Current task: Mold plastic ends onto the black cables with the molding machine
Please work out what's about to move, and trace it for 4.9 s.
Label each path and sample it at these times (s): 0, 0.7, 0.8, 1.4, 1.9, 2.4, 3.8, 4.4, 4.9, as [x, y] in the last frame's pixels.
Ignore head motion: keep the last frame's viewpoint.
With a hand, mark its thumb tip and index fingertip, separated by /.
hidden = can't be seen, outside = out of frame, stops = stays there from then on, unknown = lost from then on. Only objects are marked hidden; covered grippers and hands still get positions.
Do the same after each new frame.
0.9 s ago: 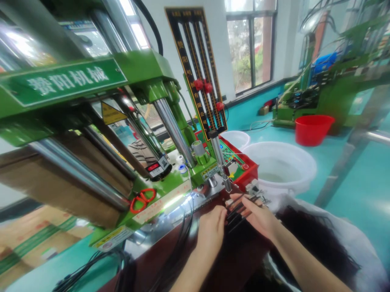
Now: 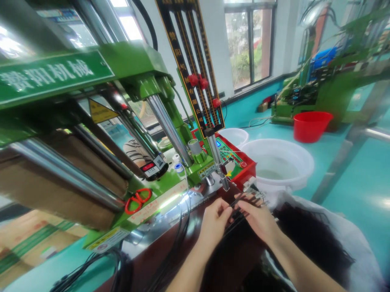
bunch of black cables with metal plugs: [235, 214] [247, 238] [244, 248] [235, 283] [209, 286] outside hidden outside outside
metal cable fixture bar: hidden hidden hidden [199, 196] [198, 209] [209, 225] [206, 223] [206, 224] [204, 234]
left hand: [231, 208]/[229, 214] [254, 242]/[260, 248] [246, 243]/[251, 246] [221, 236]/[234, 251] [200, 238]/[208, 246] [227, 240]/[225, 246] unknown
right hand: [239, 201]/[239, 198] [236, 227]/[232, 239] [231, 240]/[223, 247] [204, 264]/[189, 249] [211, 206]/[206, 207] [227, 229]/[223, 227] [228, 234]/[223, 227] [228, 231]/[225, 226] [227, 245]/[221, 231]

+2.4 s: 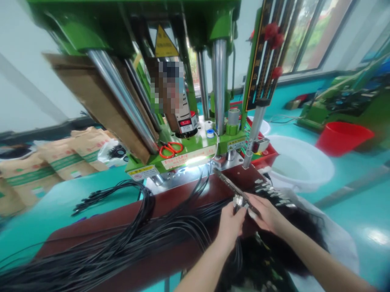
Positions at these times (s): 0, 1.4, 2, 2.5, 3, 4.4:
bunch of black cables with metal plugs: [238, 243] hidden [236, 241] [235, 243] [231, 236] [231, 234]
right hand: [248, 197]/[241, 196] [250, 200]/[241, 196] [249, 199]/[242, 195] [247, 208]/[239, 198] [249, 201]/[242, 196] [250, 202]/[242, 199]

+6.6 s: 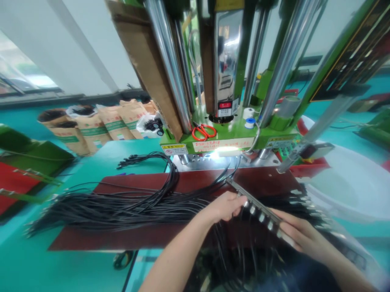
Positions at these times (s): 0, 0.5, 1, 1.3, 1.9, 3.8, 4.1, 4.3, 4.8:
bunch of black cables with metal plugs: [247, 235] [244, 216] [244, 205] stops
bunch of black cables with molded ends: [221, 180] [221, 180] [221, 180] [228, 173] [228, 172] [229, 166] [227, 161] [225, 156] [237, 165]
metal cable fixture bar: [256, 203] [251, 194] [241, 186] stops
left hand: [248, 197]/[240, 210] [231, 194]/[227, 200] [224, 161]/[222, 162] [232, 152]/[237, 155] [237, 155]/[238, 154] [237, 153]/[237, 151] [236, 149]/[237, 149] [234, 144]/[234, 146] [242, 152]/[246, 155]

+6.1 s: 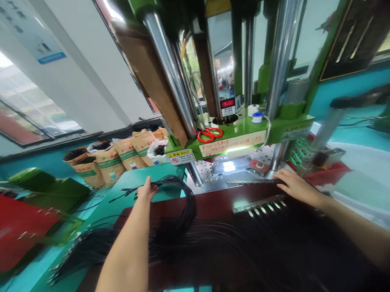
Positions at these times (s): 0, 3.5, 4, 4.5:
bunch of black cables with metal plugs: [268, 227] [243, 192] stops
metal cable fixture bar: [260, 203] [237, 166] stops
left hand: [151, 177]/[151, 182] [229, 164]/[227, 164] [230, 160]/[227, 160] [232, 160]/[233, 163]

